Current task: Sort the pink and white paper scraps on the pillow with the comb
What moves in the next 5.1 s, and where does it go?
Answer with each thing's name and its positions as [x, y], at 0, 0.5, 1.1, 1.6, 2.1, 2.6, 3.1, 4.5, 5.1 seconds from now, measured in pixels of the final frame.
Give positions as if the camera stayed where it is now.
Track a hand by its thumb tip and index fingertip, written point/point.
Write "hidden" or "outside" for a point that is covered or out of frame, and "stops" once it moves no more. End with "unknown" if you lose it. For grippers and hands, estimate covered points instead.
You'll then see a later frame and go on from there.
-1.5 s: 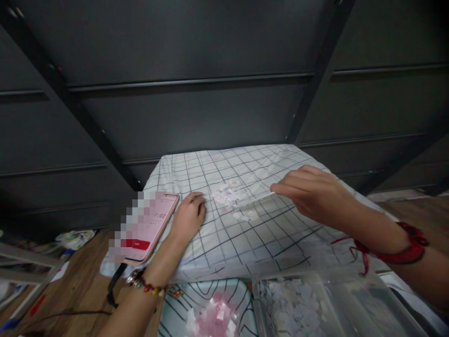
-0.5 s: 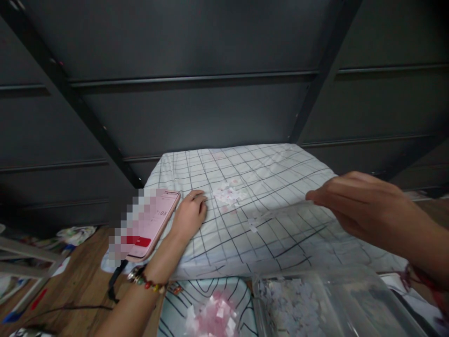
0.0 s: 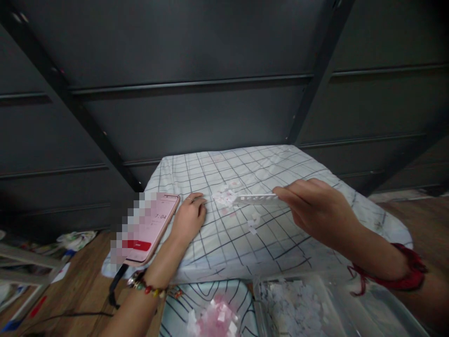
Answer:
white plastic comb: [255, 199] [251, 202] [233, 222] [251, 210] [240, 227] [209, 264] [245, 212] [250, 202] [277, 207]
left hand: [201, 206]/[208, 203] [202, 205]/[208, 203] [200, 206]/[208, 203] [201, 209]/[205, 203] [180, 245]/[197, 221] [174, 250]/[191, 219] [179, 244]/[193, 220] [199, 231]/[198, 212] [220, 229]/[210, 209]
right hand: [294, 197]/[277, 201] [286, 201]/[271, 206] [270, 218]/[249, 216] [295, 217]/[271, 206] [292, 240]/[262, 221] [264, 284]/[230, 266] [277, 210]/[265, 204] [282, 195]/[269, 196] [306, 194]/[293, 194]

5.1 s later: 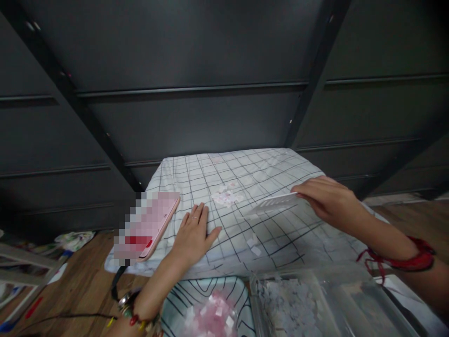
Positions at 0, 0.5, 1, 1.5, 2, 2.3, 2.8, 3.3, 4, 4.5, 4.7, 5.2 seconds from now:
white plastic comb: [272, 206] [270, 205] [306, 242] [297, 229] [293, 207] [317, 258] [255, 174] [263, 177] [281, 191] [276, 195] [277, 198] [270, 207]
left hand: [219, 227]/[209, 208] [219, 227]/[208, 208] [221, 226]/[209, 208] [220, 223]/[209, 205] [215, 210]/[205, 196] [227, 219]/[216, 200] [216, 205]/[202, 192] [215, 205]/[204, 193] [213, 204]/[206, 192] [213, 204]/[205, 193] [213, 203]/[205, 192] [215, 210]/[207, 196]
right hand: [298, 194]/[287, 194] [294, 194]/[282, 197] [339, 225]/[324, 230] [332, 209]/[312, 214] [322, 203]/[306, 199] [381, 267]/[348, 262] [275, 167]/[264, 168] [280, 167]/[270, 169] [302, 181]/[290, 183] [302, 183]/[290, 189] [308, 191]/[293, 195] [310, 203]/[291, 206]

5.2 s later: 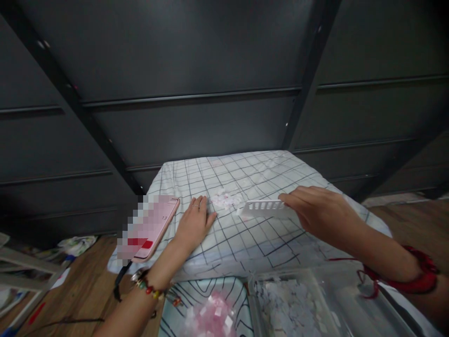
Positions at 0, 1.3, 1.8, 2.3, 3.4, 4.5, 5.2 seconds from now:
white plastic comb: [265, 209] [262, 211] [270, 192] [263, 192] [260, 196] [254, 198] [258, 193]
left hand: [214, 213]/[206, 198] [204, 227]/[200, 211] [215, 222]/[209, 206] [216, 222]/[211, 207] [215, 221]/[210, 208] [215, 222]/[209, 208] [232, 246]/[243, 241]
right hand: [303, 204]/[285, 207] [296, 209]/[280, 206] [293, 188]/[282, 186] [285, 184]/[271, 184] [287, 188]/[273, 191] [283, 188]/[269, 192] [281, 185]/[269, 188]

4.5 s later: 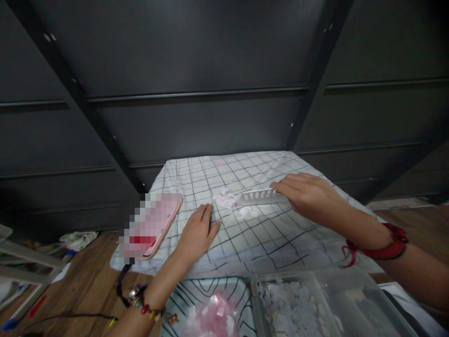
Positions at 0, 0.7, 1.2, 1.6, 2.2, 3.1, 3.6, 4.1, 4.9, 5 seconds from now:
white plastic comb: [260, 198] [264, 193] [256, 200] [268, 199] [257, 208] [249, 229] [256, 193] [260, 196] [264, 205] [263, 206]
left hand: [219, 221]/[212, 207] [236, 246]/[247, 241] [230, 245]/[240, 242] [214, 229]/[221, 221] [210, 231]/[215, 220] [206, 226]/[213, 220] [211, 220]/[213, 212] [211, 217]/[211, 207] stops
right hand: [290, 189]/[275, 192] [288, 186]/[275, 188] [288, 197]/[272, 198] [304, 199]/[286, 199] [283, 204]/[283, 219] [292, 241]/[265, 235] [281, 190]/[269, 188] [286, 188]/[273, 188] [296, 196]/[277, 199] [298, 197]/[278, 199]

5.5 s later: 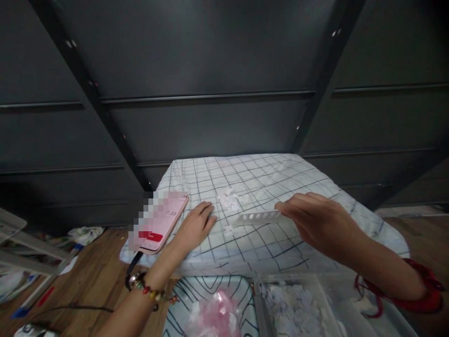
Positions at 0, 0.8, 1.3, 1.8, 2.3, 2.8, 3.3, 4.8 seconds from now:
white plastic comb: [257, 218] [253, 224] [278, 220] [258, 231] [262, 240] [260, 196] [270, 197] [258, 197]
left hand: [215, 216]/[215, 208] [211, 221]/[215, 214] [210, 221]/[214, 213] [206, 217]/[212, 212] [205, 217]/[212, 212] [211, 211]/[214, 210] [217, 215]/[216, 206] [214, 214]/[217, 207]
right hand: [296, 212]/[281, 220] [286, 218]/[282, 228] [326, 221]/[302, 219] [303, 247]/[275, 235] [310, 246]/[287, 238] [284, 188]/[272, 190] [291, 187]/[277, 189] [282, 190]/[270, 193]

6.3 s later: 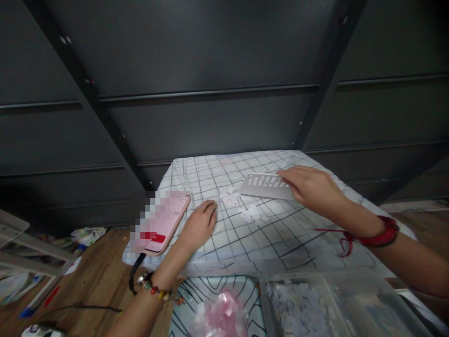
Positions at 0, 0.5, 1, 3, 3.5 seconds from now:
white plastic comb: [266, 185] [276, 195] [258, 195] [264, 232] [255, 186]
right hand: [288, 180]/[277, 179] [305, 187]/[294, 188] [285, 189]/[274, 192] [303, 213]/[283, 216] [278, 178]/[267, 180]

